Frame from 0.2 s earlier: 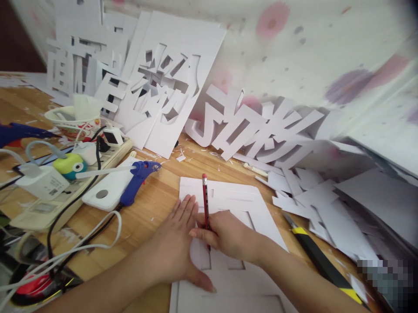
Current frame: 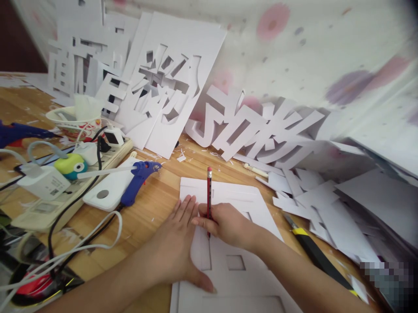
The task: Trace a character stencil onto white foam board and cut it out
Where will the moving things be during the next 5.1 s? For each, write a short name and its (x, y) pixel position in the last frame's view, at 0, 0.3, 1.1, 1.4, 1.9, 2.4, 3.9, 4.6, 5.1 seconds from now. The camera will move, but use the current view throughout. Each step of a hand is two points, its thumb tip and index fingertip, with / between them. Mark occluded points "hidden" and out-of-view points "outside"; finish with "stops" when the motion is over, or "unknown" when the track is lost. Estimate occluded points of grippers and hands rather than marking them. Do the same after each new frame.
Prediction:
red pencil: (209, 202) (207, 192) (242, 196) (240, 203) (239, 207) (243, 210) (225, 217) (251, 193) (253, 193)
left hand: (213, 296)/(198, 205) (216, 294)/(197, 207) (217, 295)/(196, 205) (217, 295)/(196, 204) (215, 293)/(196, 204) (217, 295)/(197, 205) (215, 289)/(198, 206) (211, 290)/(199, 207) (220, 268)/(211, 208)
right hand: (193, 221)/(208, 228) (192, 206)/(204, 213) (212, 191)/(215, 201) (207, 198)/(213, 204) (208, 204)/(213, 209) (213, 206)/(219, 209) (203, 204)/(212, 214) (242, 180)/(230, 191) (234, 180)/(227, 189)

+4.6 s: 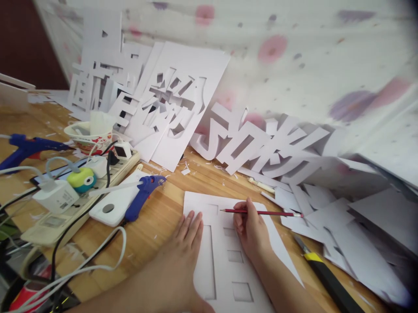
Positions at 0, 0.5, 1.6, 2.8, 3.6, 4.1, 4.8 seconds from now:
red pencil: (257, 212) (260, 212) (222, 201) (219, 203) (298, 181) (312, 183) (297, 185)
left hand: outside/(203, 224) (226, 297)/(216, 226) (216, 245)/(219, 229) (221, 284)/(219, 226) (237, 292)/(218, 226) (226, 287)/(217, 227) (233, 289)/(217, 227)
right hand: (248, 197)/(236, 208) (239, 197)/(232, 206) (202, 199)/(205, 201) (202, 202)/(201, 203) (289, 163)/(283, 163) (296, 164)/(289, 165) (276, 168)/(268, 168)

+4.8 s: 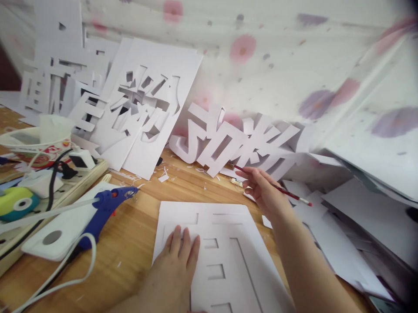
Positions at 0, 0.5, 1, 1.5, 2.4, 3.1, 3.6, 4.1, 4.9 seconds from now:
red pencil: (274, 186) (288, 220) (310, 258) (303, 252) (195, 211) (194, 217) (202, 217) (219, 217) (195, 198)
left hand: outside/(197, 239) (206, 309)/(195, 239) (204, 308)/(195, 240) (203, 307)/(195, 238) outside/(198, 238) stops
right hand: (252, 169)/(245, 170) (267, 202)/(259, 208) (291, 244)/(274, 239) (280, 232)/(261, 234) (177, 212)/(180, 212) (177, 219)/(178, 220) (183, 215)/(187, 219) (201, 216)/(204, 220) (196, 206)/(194, 208)

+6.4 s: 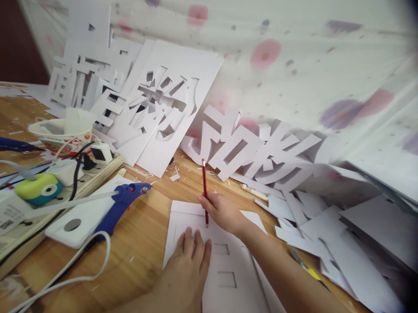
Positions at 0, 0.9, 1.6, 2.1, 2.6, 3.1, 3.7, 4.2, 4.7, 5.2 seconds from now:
red pencil: (205, 192) (227, 199) (209, 205) (215, 203) (221, 197) (212, 197) (220, 203) (226, 207) (232, 209) (231, 209)
left hand: (208, 291)/(209, 242) (205, 286)/(209, 243) (206, 274)/(208, 242) (207, 280)/(209, 243) (202, 285)/(208, 243) outside/(208, 240) outside/(209, 242) outside/(208, 241) unknown
right hand: (199, 197)/(206, 208) (210, 203)/(216, 215) (195, 205)/(196, 212) (202, 205)/(204, 214) (214, 207)/(219, 217) (206, 208)/(208, 216) (213, 194)/(206, 204) (215, 198)/(209, 207) (224, 198)/(215, 203) (221, 199)/(214, 203)

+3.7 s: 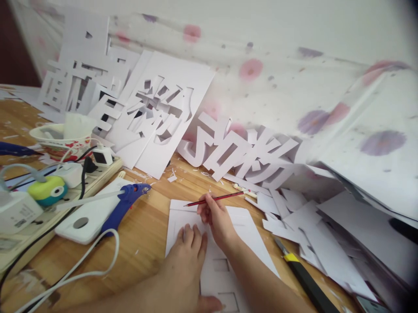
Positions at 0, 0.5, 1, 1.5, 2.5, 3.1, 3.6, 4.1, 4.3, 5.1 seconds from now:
red pencil: (215, 199) (220, 203) (225, 204) (225, 204) (178, 213) (171, 223) (172, 214) (173, 199) (174, 195) (176, 190)
right hand: (209, 191)/(202, 201) (211, 195)/(205, 204) (218, 195)/(211, 200) (216, 195)/(210, 200) (166, 226)/(175, 228) (163, 241)/(169, 240) (166, 232)/(172, 230) (170, 215)/(175, 216) (170, 211)/(174, 213) (170, 205)/(174, 208)

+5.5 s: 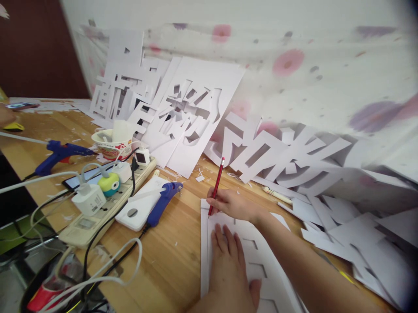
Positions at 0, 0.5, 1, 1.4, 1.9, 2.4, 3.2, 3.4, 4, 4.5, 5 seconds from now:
red pencil: (216, 187) (217, 189) (216, 188) (233, 186) (322, 244) outside (250, 263) (246, 264) (226, 258) (223, 269) (228, 281)
left hand: (258, 276)/(237, 235) (258, 276)/(236, 235) (259, 278)/(237, 237) (260, 278)/(237, 236) (231, 260)/(235, 231) (213, 256)/(230, 225) (212, 262)/(232, 231) (219, 264)/(233, 232) (212, 259)/(233, 236) (210, 264)/(231, 235) (211, 279)/(231, 234)
right hand: (206, 200)/(212, 205) (206, 202)/(212, 206) (207, 202)/(212, 206) (219, 192)/(221, 196) (278, 223)/(276, 235) (239, 293)/(239, 293) (225, 281)/(221, 286) (220, 273)/(215, 276) (212, 267)/(209, 273) (209, 278)/(207, 284) (211, 287)/(207, 295)

